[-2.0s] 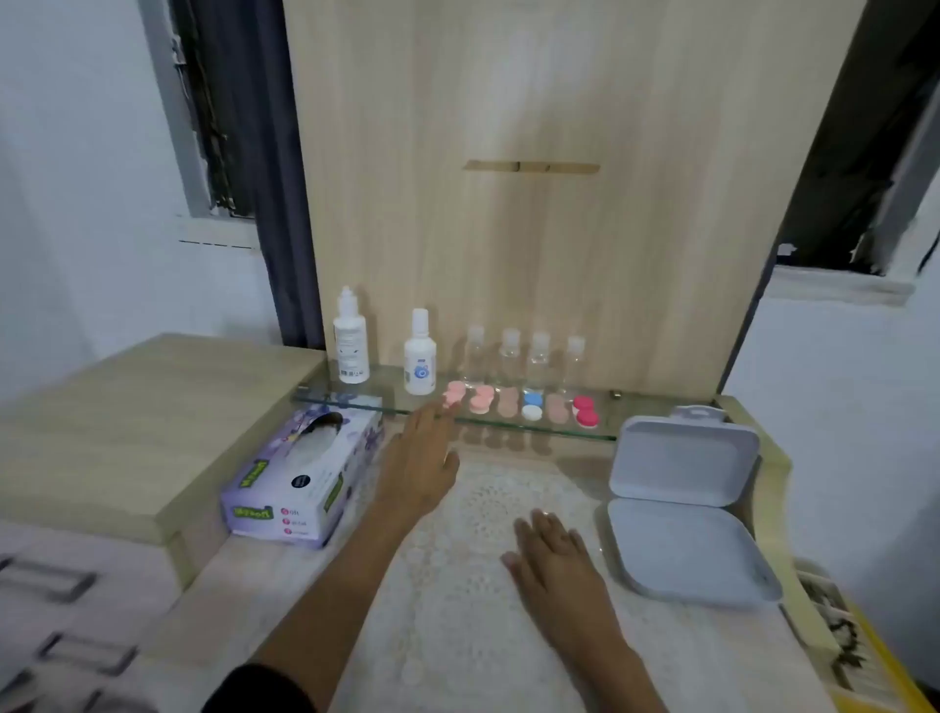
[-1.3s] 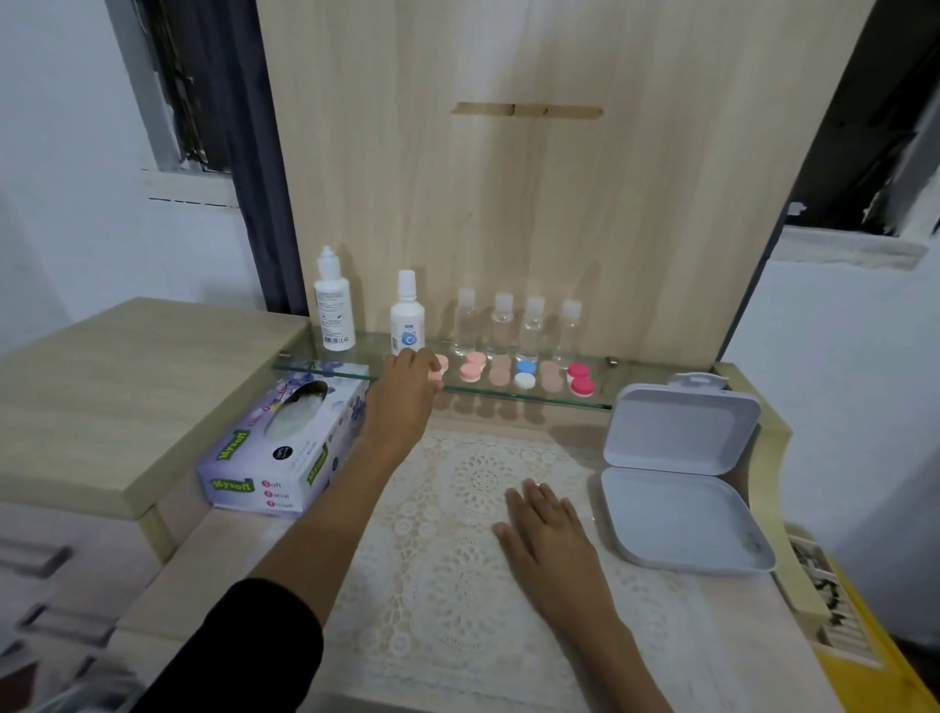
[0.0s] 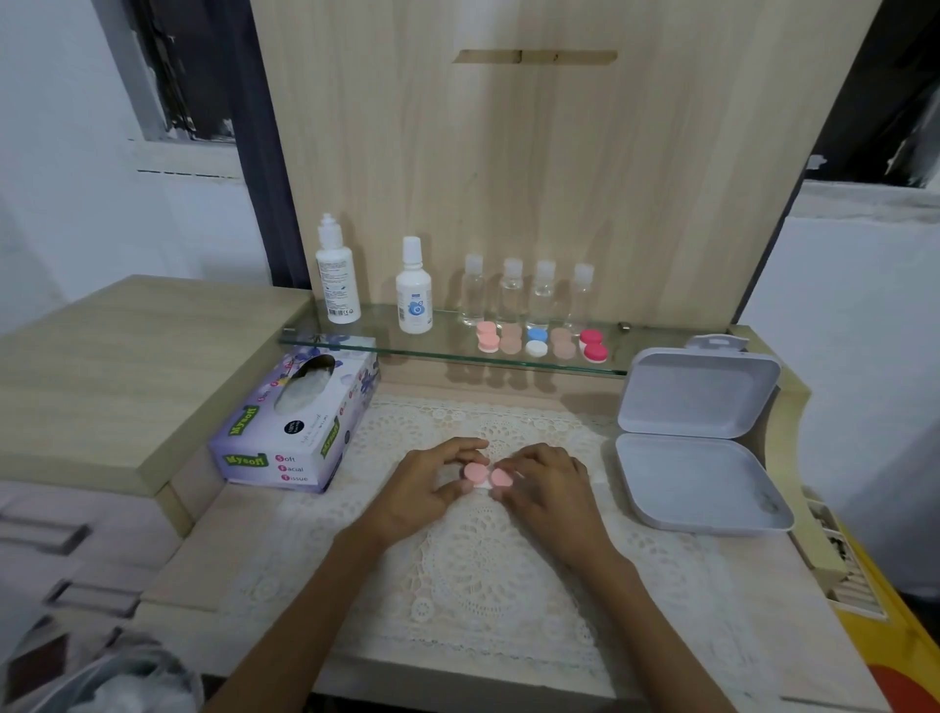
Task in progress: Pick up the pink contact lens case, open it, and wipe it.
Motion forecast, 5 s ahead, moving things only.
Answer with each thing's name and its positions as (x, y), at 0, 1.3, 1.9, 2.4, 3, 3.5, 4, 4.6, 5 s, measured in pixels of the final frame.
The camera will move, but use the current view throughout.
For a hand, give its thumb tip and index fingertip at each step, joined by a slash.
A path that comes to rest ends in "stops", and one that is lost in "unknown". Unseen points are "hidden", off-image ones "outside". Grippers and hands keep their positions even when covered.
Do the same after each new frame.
pink lens case cap: (476, 472) (473, 475) (455, 459) hidden hidden hidden hidden hidden hidden
pink lens case cap: (501, 478) (503, 477) (504, 477) (504, 478) (503, 478) (502, 478) (504, 479) (503, 478) (522, 457)
left hand: (474, 483)/(487, 440) (489, 484)/(488, 465) (457, 463)/(462, 445) (485, 478)/(488, 465) stops
right hand: (496, 483)/(495, 459) (496, 487)/(494, 467) (497, 487)/(494, 465) (496, 484)/(494, 465) (489, 481)/(500, 474) (494, 485)/(498, 477) (489, 484)/(490, 453) (491, 481)/(499, 441) (519, 460)/(516, 460)

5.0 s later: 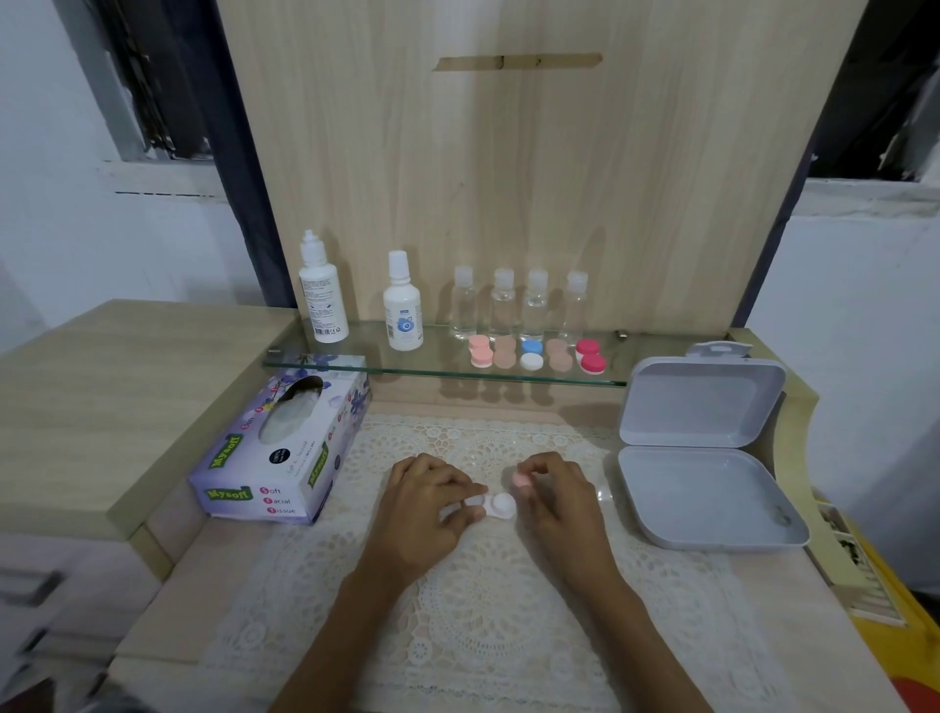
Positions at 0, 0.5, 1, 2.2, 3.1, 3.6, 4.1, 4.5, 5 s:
white contact lens case base: (491, 504) (492, 510) (492, 510) (491, 511) (702, 472) (719, 503) (697, 479) (510, 514) (492, 517)
pink lens case cap: hidden hidden (455, 482) (476, 484) stops
left hand: (486, 504)/(489, 483) (489, 509)/(490, 491) (447, 494)/(463, 466) (456, 486)/(454, 441) stops
right hand: (519, 481)/(515, 481) (516, 490)/(500, 481) (493, 518)/(495, 498) (496, 519)/(496, 498) (705, 484)/(715, 466) (714, 506)/(694, 482) (698, 494)/(695, 473) (519, 509)/(516, 497) (496, 524)/(497, 498)

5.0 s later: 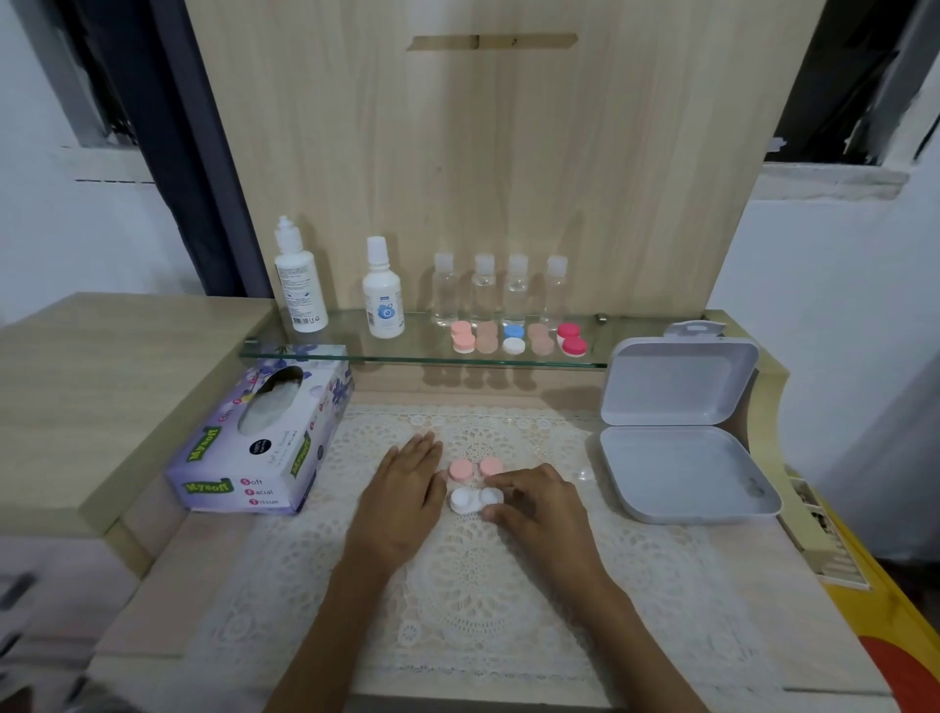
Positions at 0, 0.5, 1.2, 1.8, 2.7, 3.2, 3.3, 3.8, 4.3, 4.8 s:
white tissue: hidden hidden hidden (273, 387) (465, 509) (468, 492) (468, 492) (464, 491) (466, 491) (450, 506)
left hand: (441, 471)/(436, 430) (415, 439)/(423, 409) (271, 397)/(272, 395) (247, 346)/(250, 343) (454, 489)/(471, 492) (469, 509)/(465, 505) (470, 508)/(466, 502) (469, 503)/(463, 500) (465, 502)/(459, 506) (439, 490)/(458, 476)

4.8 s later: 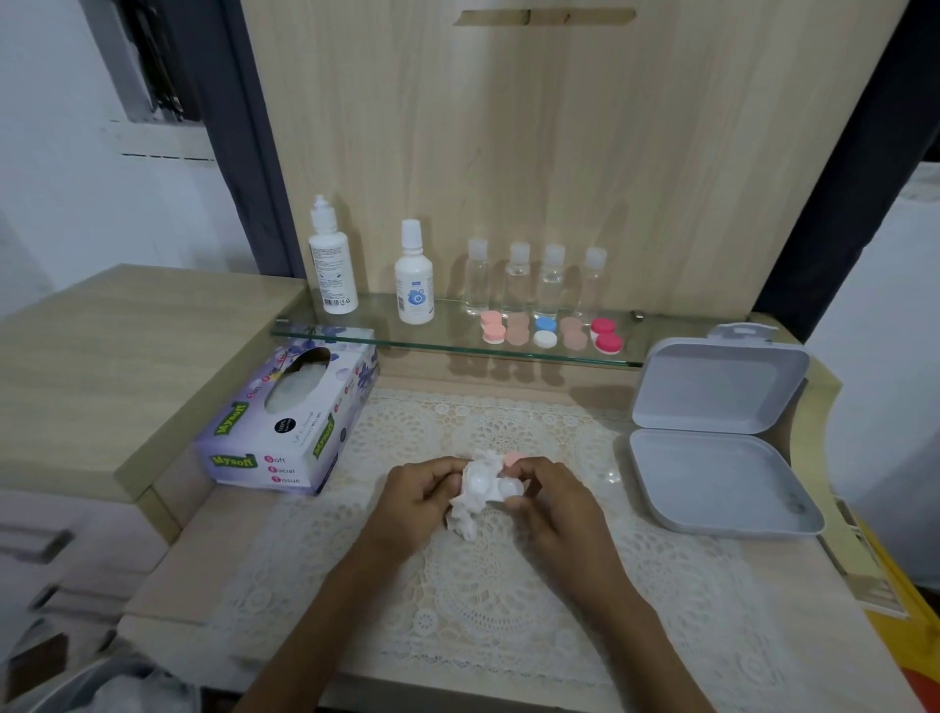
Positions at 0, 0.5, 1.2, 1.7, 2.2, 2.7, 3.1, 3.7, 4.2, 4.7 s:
white tissue: (472, 498) (469, 500) (470, 479) (502, 499) (530, 505) (512, 503) (499, 491) (500, 494) (498, 492) (517, 498)
left hand: (462, 481)/(481, 469) (472, 496)/(480, 475) (458, 475)/(472, 451) (492, 498)/(499, 467) (491, 501)/(488, 480) stops
right hand: (499, 488)/(502, 480) (505, 489)/(501, 476) (501, 513)/(497, 487) (506, 499)/(512, 489) (524, 485)/(538, 485) (499, 505)/(504, 503) (497, 507)/(509, 504) (501, 509)/(506, 508) (498, 503)/(506, 500) (511, 486)/(516, 492)

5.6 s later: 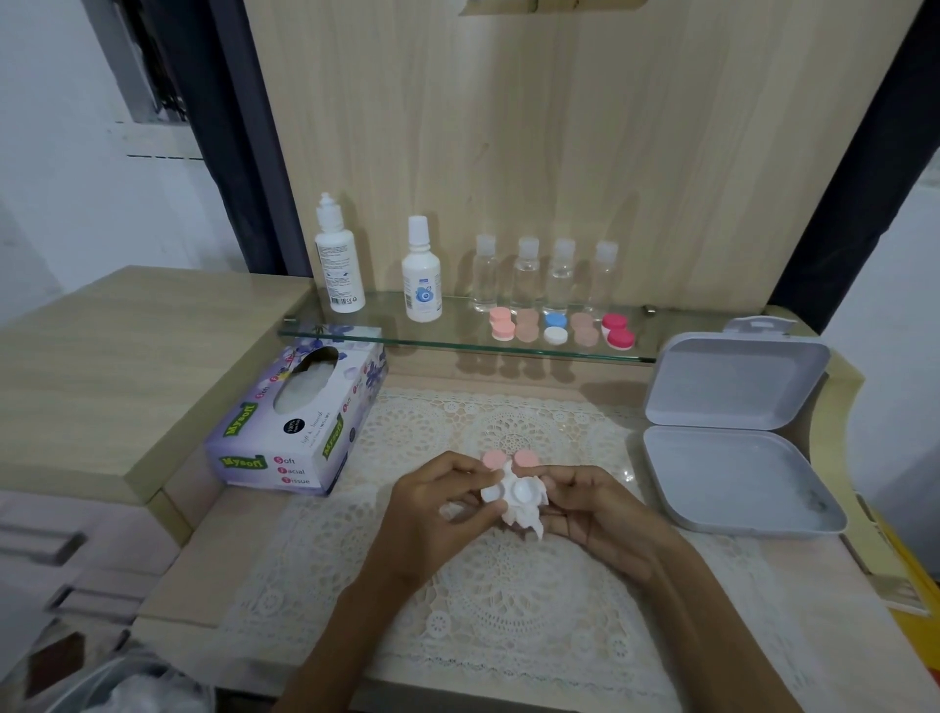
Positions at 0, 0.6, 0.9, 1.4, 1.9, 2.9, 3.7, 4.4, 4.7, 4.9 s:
white tissue: (523, 506) (530, 501) (561, 490) (529, 486) (509, 500) (30, 641) outside hidden hidden hidden
left hand: (503, 499)/(500, 465) (496, 500)/(494, 473) (495, 509)/(494, 487) (507, 492)/(501, 460) (502, 483)/(503, 467) (3, 637)/(8, 626) outside outside/(9, 699) (71, 608)/(93, 592) (218, 558)/(237, 546)
right hand: (539, 488)/(506, 482) (536, 485)/(524, 478) (566, 476)/(554, 466) (541, 476)/(538, 460) (519, 486)/(516, 473) (102, 637)/(120, 606) outside outside/(25, 696) (113, 632)/(87, 618) (272, 558)/(252, 542)

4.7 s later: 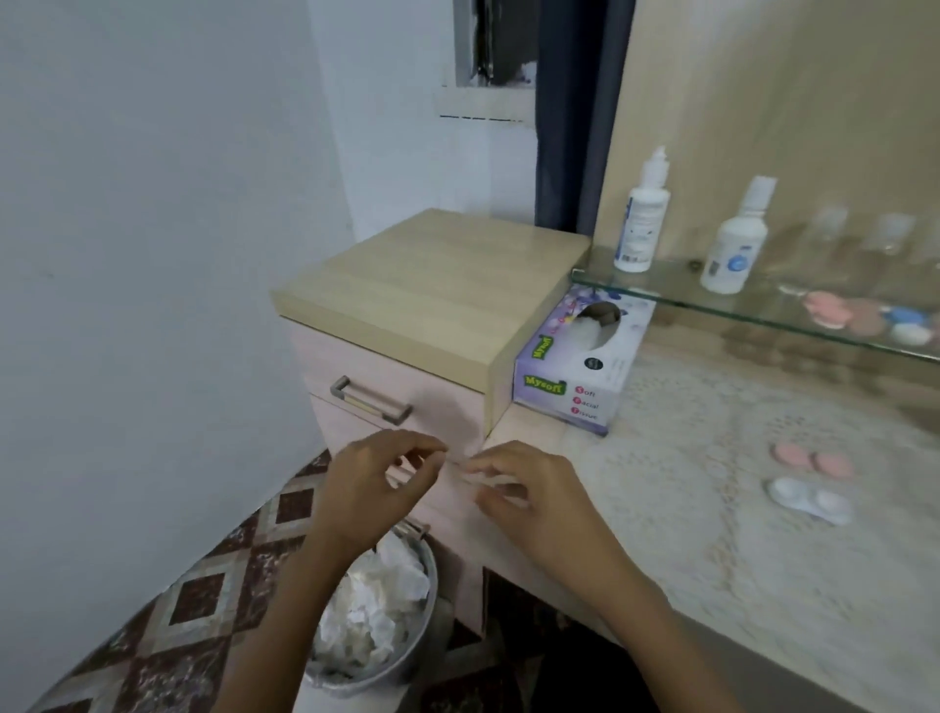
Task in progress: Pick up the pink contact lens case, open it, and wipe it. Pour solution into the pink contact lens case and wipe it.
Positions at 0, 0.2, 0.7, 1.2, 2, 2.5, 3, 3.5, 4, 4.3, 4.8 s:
white contact lens case base: (809, 500) (809, 500) (809, 500) (831, 503) (840, 505) stops
small white solution bottle with blue logo: (737, 243) (737, 243) (737, 243) (737, 243) (733, 236) (759, 284) (766, 438) stops
left hand: (439, 454)/(444, 449) (559, 454)/(564, 450) (788, 495)/(780, 461) (824, 507)/(815, 469) (764, 264)/(711, 235) (797, 319)/(749, 289) (814, 484)/(767, 425) (803, 490)/(766, 436) (782, 485)/(757, 445) (787, 483)/(768, 438) (789, 483)/(771, 443)
right hand: (473, 483)/(455, 465) (599, 470)/(584, 450) (825, 509)/(822, 471) (832, 515)/(831, 485) (830, 523)/(834, 532) (828, 534)/(841, 544) (880, 549)/(870, 479) (847, 440)/(858, 406) (780, 406)/(761, 374) (753, 392)/(780, 373) (770, 400)/(775, 384)

